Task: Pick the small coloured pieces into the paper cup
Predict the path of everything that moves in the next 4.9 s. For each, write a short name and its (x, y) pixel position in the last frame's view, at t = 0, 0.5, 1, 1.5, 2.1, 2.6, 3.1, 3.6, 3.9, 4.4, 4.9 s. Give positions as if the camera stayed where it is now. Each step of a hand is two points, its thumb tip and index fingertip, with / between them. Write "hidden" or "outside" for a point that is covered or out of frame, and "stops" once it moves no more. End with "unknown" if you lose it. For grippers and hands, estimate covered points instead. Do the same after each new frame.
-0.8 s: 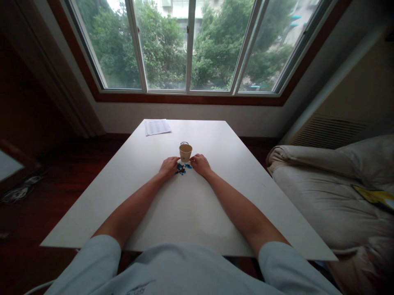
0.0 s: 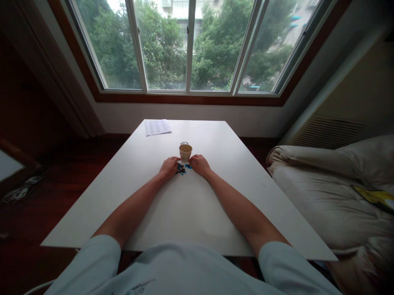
left hand: (178, 164)/(182, 160) (179, 165)/(183, 160) (180, 166)/(184, 160) (180, 166)/(184, 161) (181, 166)/(184, 161) (181, 166)/(183, 162) (174, 161)/(177, 159) (172, 163)/(174, 162) (175, 163)/(176, 163) (176, 165)/(177, 163) (177, 171)/(179, 162)
right hand: (191, 162)/(189, 162) (191, 163)/(188, 162) (190, 163)/(187, 162) (190, 163)/(187, 162) (190, 163)/(188, 163) (191, 163)/(188, 164) (196, 162)/(192, 162) (190, 166)/(188, 164) (186, 166)/(185, 164) (182, 172)/(181, 166) (187, 171)/(187, 164)

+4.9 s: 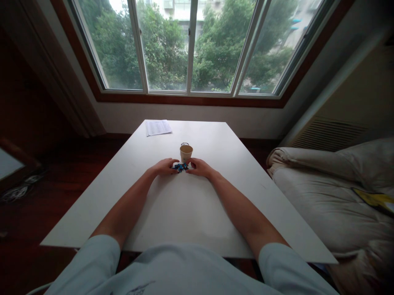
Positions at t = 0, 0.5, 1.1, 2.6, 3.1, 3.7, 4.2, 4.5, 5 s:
left hand: (177, 172)/(179, 162) (179, 170)/(181, 165) (181, 172)/(183, 163) (182, 165)/(182, 164) (180, 166)/(181, 163) (176, 164)/(180, 162) stops
right hand: (187, 172)/(187, 165) (189, 171)/(186, 164) (189, 169)/(186, 166) (193, 165)/(186, 163) (198, 162)/(193, 162) (195, 163)/(190, 163) (196, 162)/(191, 163) (196, 162)/(193, 162) (197, 162)/(196, 161)

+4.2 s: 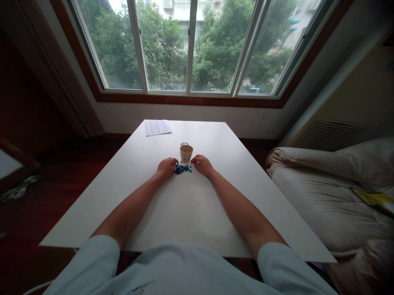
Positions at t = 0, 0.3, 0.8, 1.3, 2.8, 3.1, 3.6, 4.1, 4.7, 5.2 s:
small coloured piece: hidden hidden (196, 161) (194, 162) (197, 152) (196, 150) (188, 149) hidden hidden hidden
small coloured piece: hidden hidden hidden hidden (172, 162) (172, 162) (173, 160) (172, 155) (172, 152) (183, 147)
left hand: (175, 163)/(178, 163) (174, 163)/(178, 162) (173, 162)/(177, 162) (174, 162)/(177, 162) (172, 163)/(174, 163) (172, 163)/(173, 163) (172, 161)/(173, 161) (171, 158)/(174, 157) (172, 153)/(173, 153) (181, 148)/(184, 147)
right hand: (196, 162)/(191, 163) (196, 162)/(193, 162) (197, 161)/(196, 161) (195, 162)/(193, 162) (200, 155)/(197, 153) (199, 154)/(195, 150) (195, 156)/(188, 149) (199, 158)/(194, 157) stops

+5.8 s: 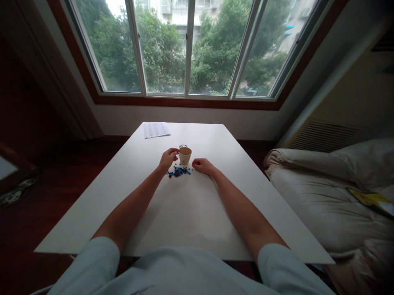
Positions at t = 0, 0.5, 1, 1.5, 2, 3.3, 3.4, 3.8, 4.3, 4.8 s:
small coloured piece: (193, 166) (193, 166) (195, 152) (188, 149) hidden hidden hidden hidden hidden hidden
small coloured piece: hidden hidden hidden hidden hidden (171, 163) (171, 163) (171, 163) (170, 159) (174, 155)
left hand: (177, 153)/(179, 152) (174, 165)/(174, 167) (171, 169)/(173, 170) (175, 167)/(179, 167) (176, 168)/(181, 167) (169, 165)/(172, 165) (169, 166)/(172, 166) (170, 165)/(172, 166) (170, 161)/(171, 162) (174, 157)/(174, 155)
right hand: (195, 167)/(193, 167) (195, 168)/(194, 168) (196, 154)/(195, 153) (191, 152)/(189, 148) (190, 162)/(188, 163) (190, 167)/(188, 167) (191, 167)/(189, 166) (195, 163)/(193, 163) stops

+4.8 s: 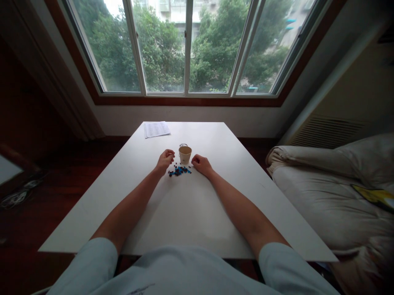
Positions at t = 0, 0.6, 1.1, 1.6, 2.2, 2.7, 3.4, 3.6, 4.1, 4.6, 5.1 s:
small coloured piece: (174, 154) (183, 149) hidden hidden hidden hidden hidden hidden hidden hidden hidden
small coloured piece: (192, 162) (192, 162) (192, 161) (195, 154) (190, 148) hidden hidden hidden hidden hidden hidden
left hand: (174, 156)/(174, 154) (180, 151)/(182, 148) (176, 155)/(179, 152) (173, 162)/(177, 163) (176, 166)/(179, 166) (176, 165)/(179, 165) (172, 165)/(174, 164) (173, 165)/(174, 164) (171, 165)/(173, 164) (172, 164)/(173, 164) (173, 160)/(174, 159)
right hand: (195, 163)/(193, 162) (194, 163)/(193, 163) (195, 161)/(194, 161) (197, 155)/(196, 153) (192, 150)/(190, 146) (192, 158)/(189, 158) (191, 170)/(187, 168) stops

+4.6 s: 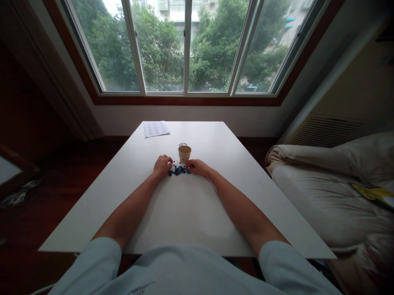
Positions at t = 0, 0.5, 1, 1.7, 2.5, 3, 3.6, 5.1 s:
small coloured piece: (172, 161) (173, 158) (177, 154) hidden hidden hidden hidden hidden
small coloured piece: (187, 166) (187, 166) (189, 163) (189, 163) (188, 163) (197, 152) (190, 147) hidden
left hand: (171, 163)/(172, 163) (173, 160)/(174, 159) (178, 156)/(177, 154) (176, 155)/(178, 153) (176, 162)/(177, 163) (176, 164)/(176, 166) (176, 166)/(180, 165) (175, 165)/(179, 165)
right hand: (190, 170)/(187, 169) (190, 169)/(187, 169) (191, 166)/(190, 165) (192, 165)/(191, 164) (190, 165)/(188, 165) (198, 152)/(197, 151) (192, 150)/(190, 146) (188, 168)/(184, 167)

